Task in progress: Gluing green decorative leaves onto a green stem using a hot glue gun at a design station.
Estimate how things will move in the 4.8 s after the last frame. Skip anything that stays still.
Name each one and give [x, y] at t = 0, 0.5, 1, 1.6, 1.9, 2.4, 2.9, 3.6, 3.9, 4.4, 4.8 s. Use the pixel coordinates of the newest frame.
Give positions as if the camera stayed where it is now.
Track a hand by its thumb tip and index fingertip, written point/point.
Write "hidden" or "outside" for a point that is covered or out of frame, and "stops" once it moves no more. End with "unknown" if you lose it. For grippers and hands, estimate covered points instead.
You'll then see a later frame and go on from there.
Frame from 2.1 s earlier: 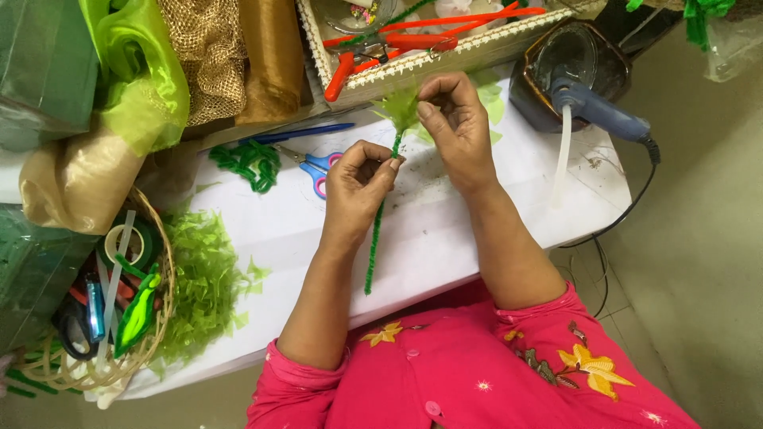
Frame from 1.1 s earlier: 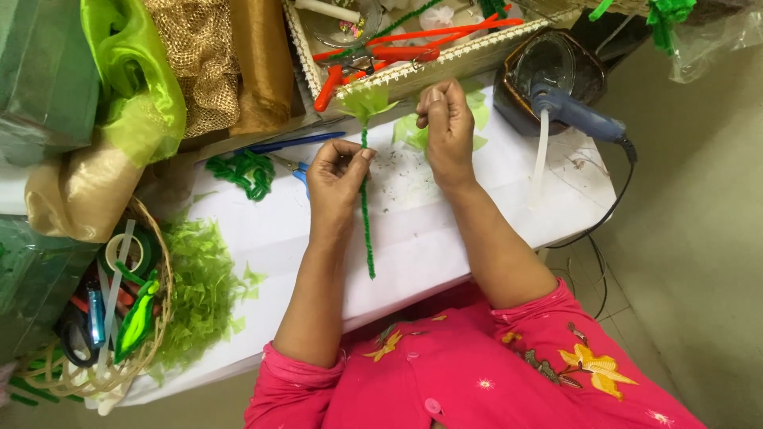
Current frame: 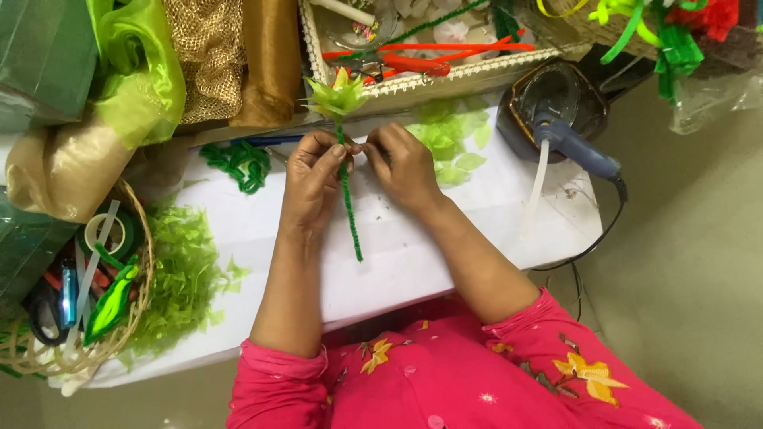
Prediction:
green fabric flower on pipe-cleaner stem: [341, 145] [350, 151] [353, 145] [364, 156] [360, 160] [372, 153] [359, 157] [355, 158] [357, 156] [357, 151] [359, 148]
left hand: [342, 147]/[340, 145] [351, 162]/[345, 154] [356, 157]/[350, 150] [362, 161]/[364, 155] [359, 164]/[362, 158] [371, 151]/[375, 145] [359, 158]/[359, 154] [355, 154]/[352, 154] [356, 154]/[355, 154] [357, 151]/[357, 152] [358, 148]/[359, 146]
right hand: [363, 144]/[370, 143] [409, 103]/[428, 105] [382, 118]/[419, 101] [424, 105]/[430, 109] [438, 106]/[441, 122] [438, 102]/[442, 108] [432, 113]/[429, 112] [429, 114]/[418, 107] [418, 120]/[414, 118] [413, 127]/[403, 125] [390, 137]/[390, 132]

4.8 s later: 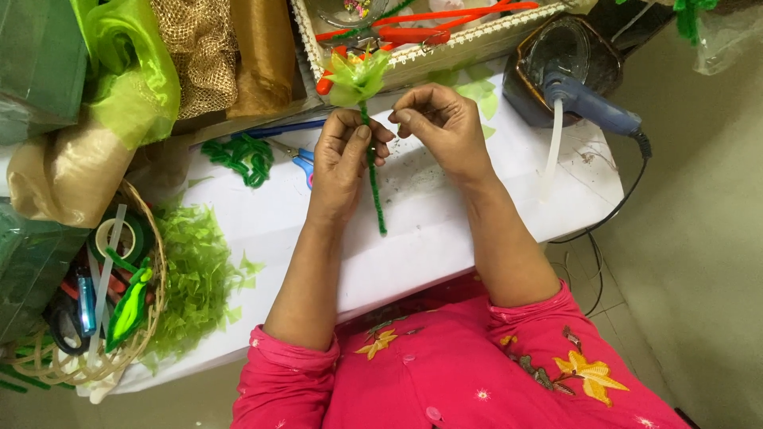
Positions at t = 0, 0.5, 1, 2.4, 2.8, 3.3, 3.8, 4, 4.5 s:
green fabric flower on pipe-cleaner stem: [367, 127] [361, 125] [351, 132] [330, 137] [330, 134] [340, 135] [354, 136] [359, 138] [365, 132]
left hand: [366, 127]/[367, 125] [357, 124]/[367, 120] [380, 132]/[379, 121] [356, 128]/[354, 126] [356, 131]/[355, 130] [368, 127]/[367, 130] [381, 137]/[384, 133] [381, 138]/[388, 130] [371, 130]/[394, 128]
right hand: [398, 113]/[398, 108] [398, 114]/[393, 117] [404, 113]/[392, 113] [374, 139]/[354, 123] [375, 137]/[356, 124] [393, 115]/[385, 107] [401, 111]/[399, 112] [405, 110]/[401, 111] [407, 106]/[399, 103]

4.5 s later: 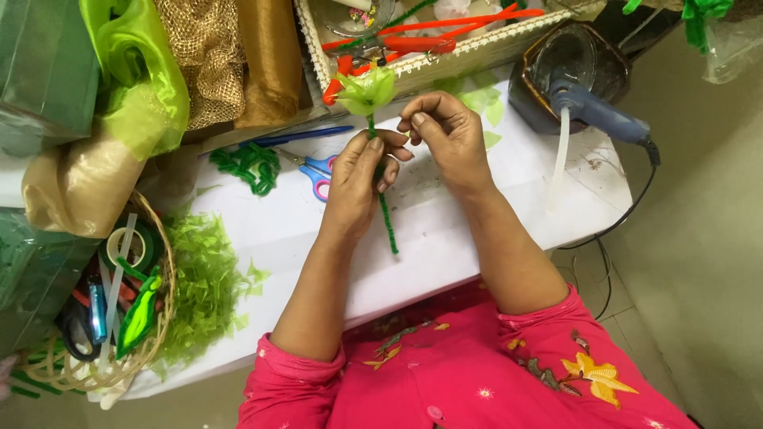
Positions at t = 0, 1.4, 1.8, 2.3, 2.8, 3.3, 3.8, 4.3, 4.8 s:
left hand: [379, 138]/[401, 136] [369, 134]/[385, 119] [365, 131]/[369, 127] [361, 132]/[362, 137] [375, 133]/[377, 131] [374, 136]/[374, 133] [370, 135]/[374, 133] [366, 134]/[371, 134] [369, 139]/[365, 143]
right hand: [415, 114]/[407, 111] [375, 176]/[371, 181] [377, 176]/[374, 180] [412, 109]/[420, 109] [410, 108]/[419, 109] [411, 106]/[420, 107] [421, 108]/[415, 106] [395, 240]/[400, 244] [628, 276]/[642, 291]

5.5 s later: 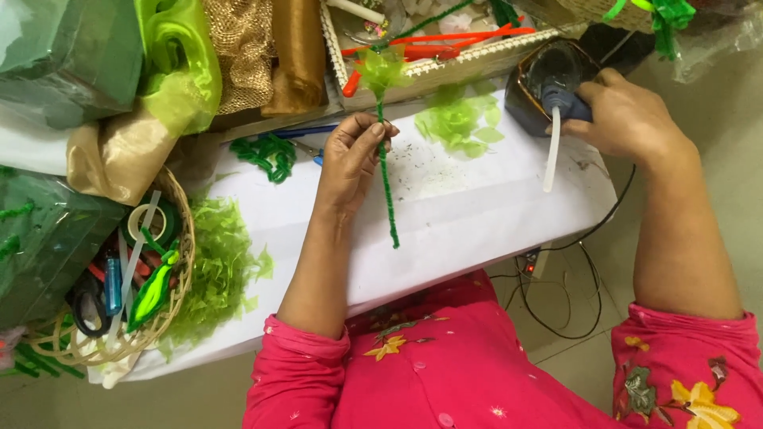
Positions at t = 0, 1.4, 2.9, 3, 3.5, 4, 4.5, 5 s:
green fabric flower on pipe-cleaner stem: [381, 129] [396, 141] [392, 143] [391, 144] [391, 144] [387, 143] stops
blue hot glue gun: [572, 106] [454, 147] [464, 138] [464, 142] [457, 139] [459, 146] [466, 129] [515, 131]
left hand: [382, 126]/[380, 128] [396, 133]/[396, 134] [396, 133]/[397, 134] [395, 132]/[395, 133] stops
right hand: [563, 126]/[583, 108] [438, 180]/[471, 160] [448, 169]/[483, 157] [449, 173]/[482, 160] [444, 168]/[477, 156] [446, 177]/[476, 166] [451, 166]/[479, 154] [486, 174]/[500, 151]

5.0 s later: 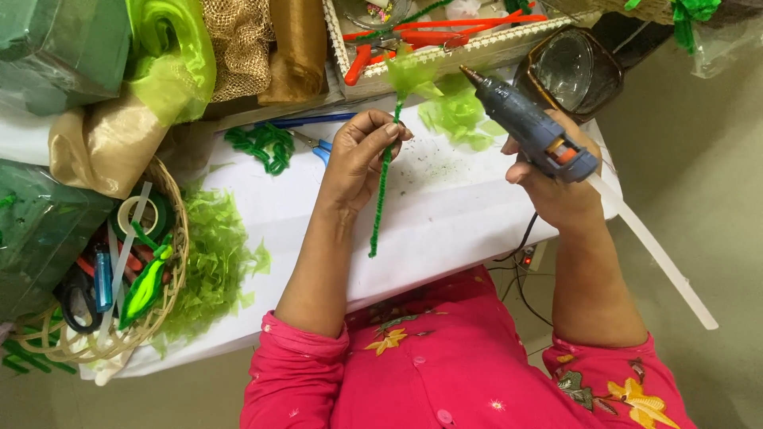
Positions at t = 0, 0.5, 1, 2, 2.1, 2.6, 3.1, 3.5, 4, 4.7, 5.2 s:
blue hot glue gun: [531, 127] [467, 144] [462, 139] [472, 141] [471, 139] [468, 138] [484, 130] [469, 143] [487, 135] [513, 128] [532, 155]
left hand: [396, 127]/[398, 125] [406, 130]/[401, 129] [408, 132]/[402, 131] [409, 133]/[402, 130] [409, 132]/[401, 129] [409, 134]/[402, 130] [410, 134]/[402, 132] stops
right hand: [499, 173]/[512, 148] [452, 179]/[477, 160] [449, 169]/[482, 155] [455, 172]/[490, 159] [455, 169]/[490, 157] [454, 169]/[489, 156] [464, 165]/[496, 155] [454, 176]/[487, 161] [468, 169]/[497, 157] [487, 165]/[510, 150] [505, 189]/[512, 176]

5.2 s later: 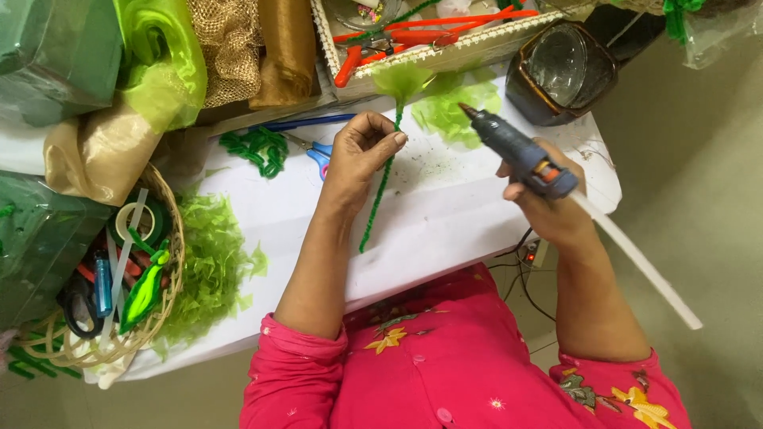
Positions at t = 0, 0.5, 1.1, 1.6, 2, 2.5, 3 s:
blue hot glue gun: [521, 153] [471, 149] [466, 145] [467, 141] [470, 149] stops
right hand: [495, 188]/[503, 174] [459, 179]/[488, 171] [454, 174]/[487, 164] [453, 172]/[489, 162] [454, 179]/[488, 167] stops

